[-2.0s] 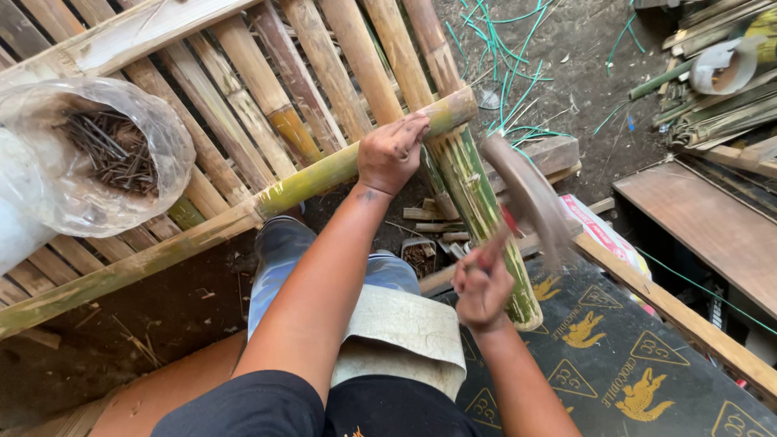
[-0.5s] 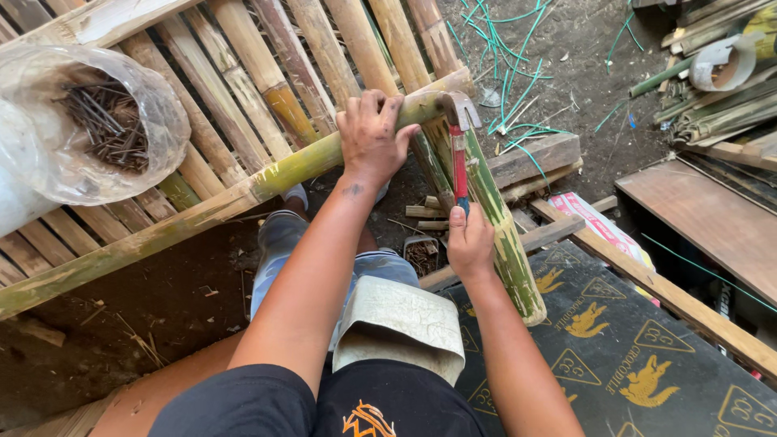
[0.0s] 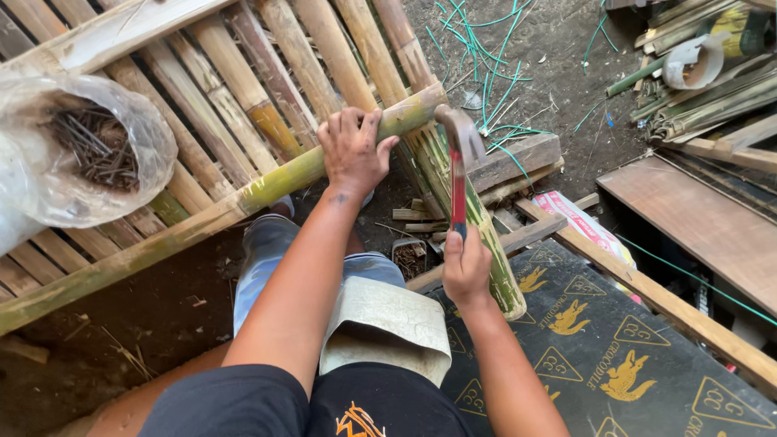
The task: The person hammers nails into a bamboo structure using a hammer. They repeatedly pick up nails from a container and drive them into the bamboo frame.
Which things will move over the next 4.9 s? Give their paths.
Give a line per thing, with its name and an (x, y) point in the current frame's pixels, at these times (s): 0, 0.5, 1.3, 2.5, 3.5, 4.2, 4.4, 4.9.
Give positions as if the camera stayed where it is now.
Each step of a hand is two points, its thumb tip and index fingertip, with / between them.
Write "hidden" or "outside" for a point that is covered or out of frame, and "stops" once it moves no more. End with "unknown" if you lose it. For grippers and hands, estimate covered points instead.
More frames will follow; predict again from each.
claw hammer with red and blue handle: (458, 168) (540, 271) (522, 286) (429, 171) (399, 186) (388, 212) (398, 204) (396, 206)
metal nail: hidden hidden hidden hidden hidden hidden (294, 140) (339, 134)
left hand: (393, 139)/(378, 110) (402, 136)/(386, 106) (402, 137)/(387, 108) (401, 141)/(385, 110) (186, 114)/(177, 104) (193, 139)/(186, 123) (285, 148)/(287, 132) (337, 138)/(338, 130)
right hand: (453, 231)/(451, 234) (470, 288)/(457, 262) (466, 277)/(456, 250) (426, 213)/(436, 217) (393, 235)/(392, 246) (375, 267)/(374, 263) (385, 271)/(383, 255) (391, 267)/(384, 266)

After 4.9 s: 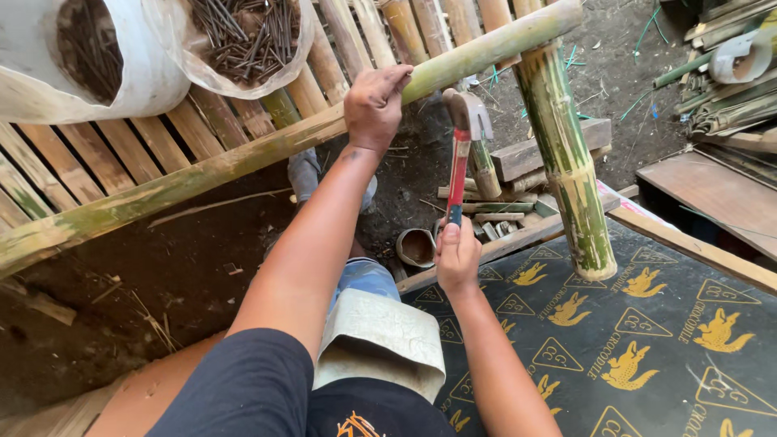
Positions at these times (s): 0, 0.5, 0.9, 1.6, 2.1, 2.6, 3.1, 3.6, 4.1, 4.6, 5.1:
claw hammer with red and blue handle: (460, 158) (468, 161) (490, 164) (438, 194) (418, 164) (420, 165) (431, 140) (480, 164) (536, 312) (434, 143) (444, 139)
left hand: (407, 77)/(410, 67) (405, 89)/(409, 80) (403, 96)/(410, 86) (359, 115)/(352, 52) (359, 105)/(361, 59) (357, 100)/(361, 52) (361, 106)/(361, 58) (365, 107)/(365, 59) (364, 107)/(367, 59) (363, 106)/(367, 59) (369, 126)/(359, 56)
right hand: (452, 222)/(440, 224) (445, 230)/(436, 224) (453, 227)/(442, 225) (440, 238)/(441, 248) (424, 217)/(428, 225) (426, 215)/(431, 225) (425, 198)/(422, 206) (445, 223)/(434, 207) (447, 244)/(446, 228) (430, 194)/(431, 203) (434, 200)/(432, 209)

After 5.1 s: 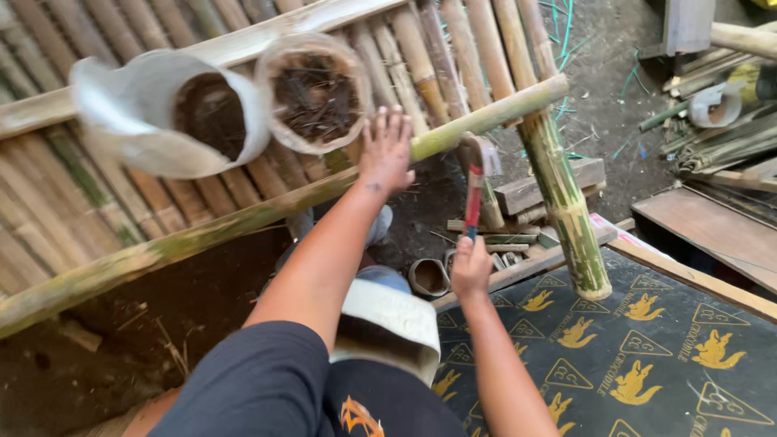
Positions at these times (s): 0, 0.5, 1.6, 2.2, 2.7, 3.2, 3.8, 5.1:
claw hammer with red and blue handle: (474, 188) (451, 203) (437, 222) (421, 222) (428, 228) (429, 239) (399, 220) (406, 227)
white cut plastic jug of nails: (176, 115) (217, 75) (205, 85) (247, 116) stops
left hand: (410, 175)/(407, 120) (275, 160)/(276, 134) (190, 157)/(195, 144) (264, 72)/(257, 64) (248, 71)/(245, 66) (201, 82)/(201, 81) (350, 185)/(352, 179) (359, 195)/(362, 192)
right hand: (465, 239)/(461, 248) (440, 253)/(435, 266) (432, 275)/(433, 283) (424, 273)/(432, 280) (427, 277)/(434, 281) (433, 286)/(434, 299) (415, 274)/(422, 281) (419, 290)/(422, 291)

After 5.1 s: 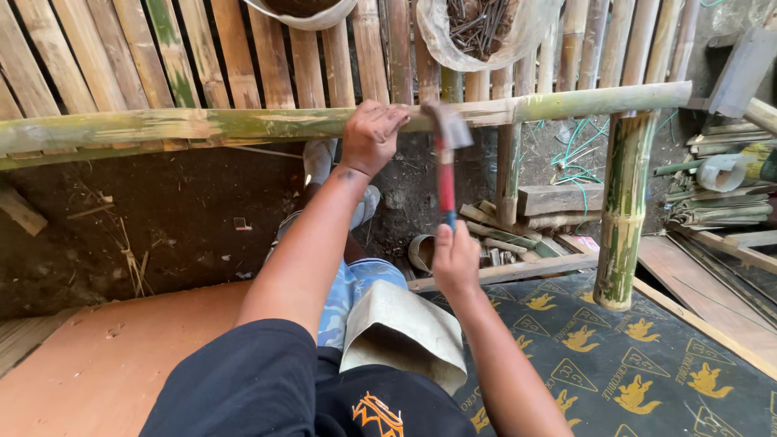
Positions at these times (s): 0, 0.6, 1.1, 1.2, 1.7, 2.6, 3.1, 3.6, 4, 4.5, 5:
claw hammer with red and blue handle: (446, 168) (475, 178) (460, 179) (472, 191) (554, 361) (443, 188) (437, 177) (419, 175) (437, 164) (423, 167) (413, 157)
left hand: (403, 118)/(408, 115) (388, 145)/(370, 102) (338, 130)/(325, 99) (334, 126)/(327, 97) (327, 118)/(324, 96) (325, 130)/(322, 106) (327, 129)/(324, 99) (331, 135)/(324, 101) (330, 133)/(323, 98) outside outside
right hand: (445, 237)/(441, 241) (465, 238)/(455, 251) (458, 241)/(450, 253) (462, 250)/(451, 254) (473, 288)/(465, 269) (440, 244)/(444, 245) (439, 224)/(435, 232) (430, 227)/(431, 234) (439, 220)/(438, 227) (433, 217)/(434, 231) (411, 207)/(409, 217)

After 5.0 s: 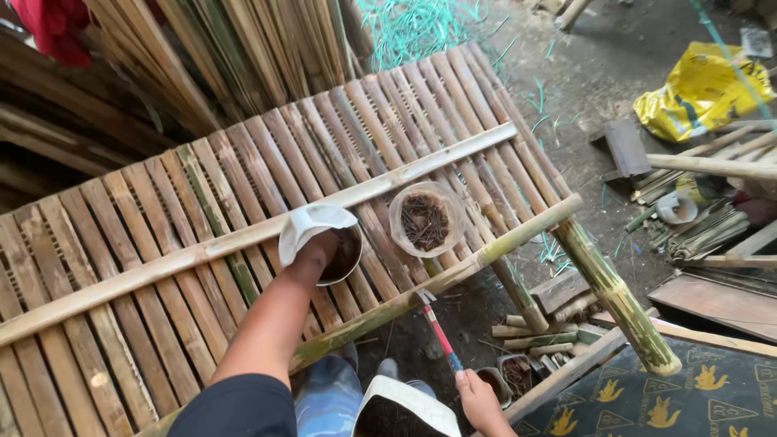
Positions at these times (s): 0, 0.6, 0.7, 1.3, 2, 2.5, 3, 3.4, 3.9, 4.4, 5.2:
claw hammer with red and blue handle: (438, 330) (446, 328) (440, 329) (357, 383) (376, 400) outside (373, 375) (369, 384) (358, 390) (364, 379) (395, 371)
left hand: (327, 221)/(333, 221) (275, 373)/(262, 358) (265, 400)/(262, 389) (305, 369)/(306, 360) (305, 364)/(308, 359) (307, 369)/(309, 365) (283, 377)/(273, 364) outside/(165, 423) outside outside outside
right hand: (458, 370)/(460, 380) (468, 372)/(469, 388) (460, 373)/(460, 389) (385, 435)/outside outside outside (397, 427)/outside (394, 435)/outside outside outside outside

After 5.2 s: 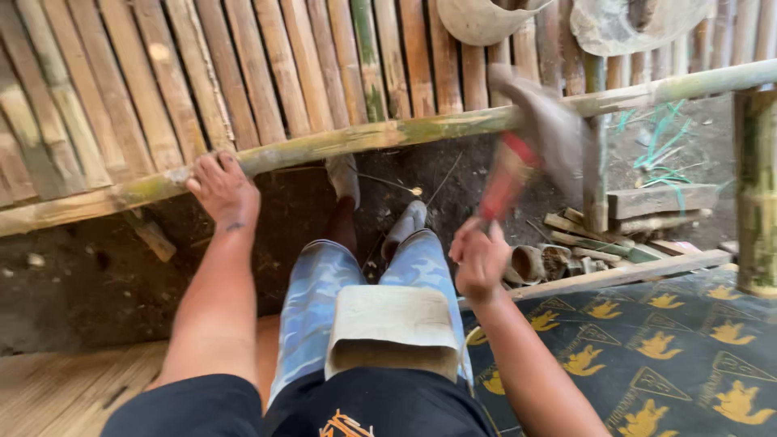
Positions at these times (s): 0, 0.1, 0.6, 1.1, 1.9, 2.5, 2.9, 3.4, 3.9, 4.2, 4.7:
claw hammer with red and blue handle: (512, 164) (605, 360) (476, 209) (454, 183) (476, 181) (390, 155) (393, 160) (423, 165) (413, 159) (421, 174) (355, 203)
white cut plastic jug of nails: (488, 18) (488, 18) (488, 18) (488, 18) outside (211, 27) (275, 46) stops
metal nail: hidden hidden hidden hidden hidden hidden hidden hidden (258, 209) (274, 179) hidden
left hand: (231, 171)/(220, 150) (233, 172)/(223, 153) (240, 169)/(233, 152) (240, 168)/(230, 147) (491, 53)/(504, 53) (237, 113)/(258, 103) (281, 49)/(279, 42) (257, 26)/(258, 1) (263, 207)/(257, 194) (275, 180)/(272, 170) (299, 154)/(300, 147)
right hand: (480, 226)/(471, 232) (496, 266)/(483, 259) (452, 248)/(454, 244) (457, 234)/(458, 243) (474, 236)/(466, 252) (424, 197)/(436, 211) (422, 200)/(434, 212) (442, 214)/(448, 227) (424, 208)/(434, 220) (428, 226)/(434, 240) (370, 268)/(377, 269)

